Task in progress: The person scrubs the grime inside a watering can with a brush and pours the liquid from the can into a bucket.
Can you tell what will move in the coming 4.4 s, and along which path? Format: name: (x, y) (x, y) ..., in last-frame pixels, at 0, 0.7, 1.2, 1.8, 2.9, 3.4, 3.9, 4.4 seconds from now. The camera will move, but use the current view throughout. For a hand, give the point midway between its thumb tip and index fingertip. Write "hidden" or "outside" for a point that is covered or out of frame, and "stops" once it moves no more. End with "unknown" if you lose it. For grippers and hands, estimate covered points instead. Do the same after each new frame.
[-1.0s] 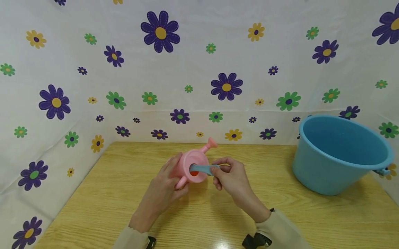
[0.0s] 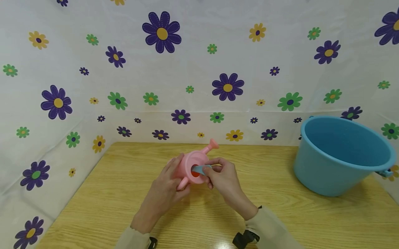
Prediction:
right hand: (197, 163) (202, 163) (207, 163) (206, 164) (195, 165) (195, 167) (199, 167) (200, 167)

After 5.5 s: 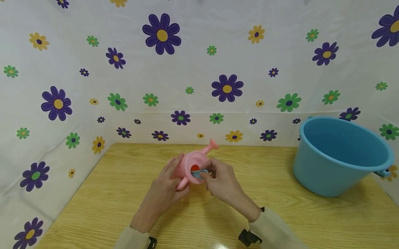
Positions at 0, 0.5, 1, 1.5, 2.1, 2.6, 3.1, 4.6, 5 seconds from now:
small blue brush: (197, 174) (198, 174) (203, 172) (206, 171) (206, 171) (203, 172) (200, 173) (204, 172) (206, 171)
right hand: (194, 170) (195, 170) (202, 167) (207, 165) (207, 167) (203, 167) (198, 168) (203, 167) (205, 167)

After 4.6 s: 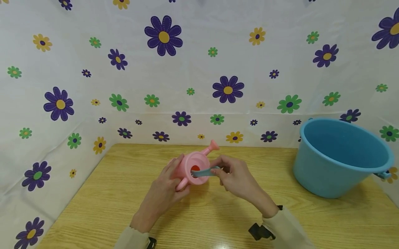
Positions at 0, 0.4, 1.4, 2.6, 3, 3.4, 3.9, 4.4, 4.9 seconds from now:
right hand: (204, 167) (205, 167) (195, 171) (201, 171) (204, 169) (203, 169) (199, 171) (194, 173) (195, 171)

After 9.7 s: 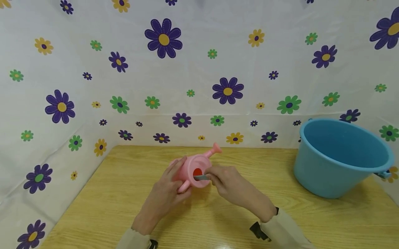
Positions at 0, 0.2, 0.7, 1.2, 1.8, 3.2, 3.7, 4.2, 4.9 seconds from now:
right hand: (199, 174) (199, 174) (196, 173) (199, 172) (204, 170) (200, 169) (195, 170) (199, 170) (206, 168)

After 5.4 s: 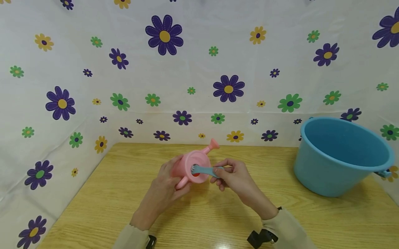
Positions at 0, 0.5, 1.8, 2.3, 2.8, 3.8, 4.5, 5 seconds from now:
small blue brush: (208, 170) (202, 171) (198, 173) (202, 173) (206, 171) (203, 172) (199, 173) (199, 173)
right hand: (207, 166) (200, 167) (194, 170) (198, 169) (203, 167) (199, 168) (195, 170) (195, 171)

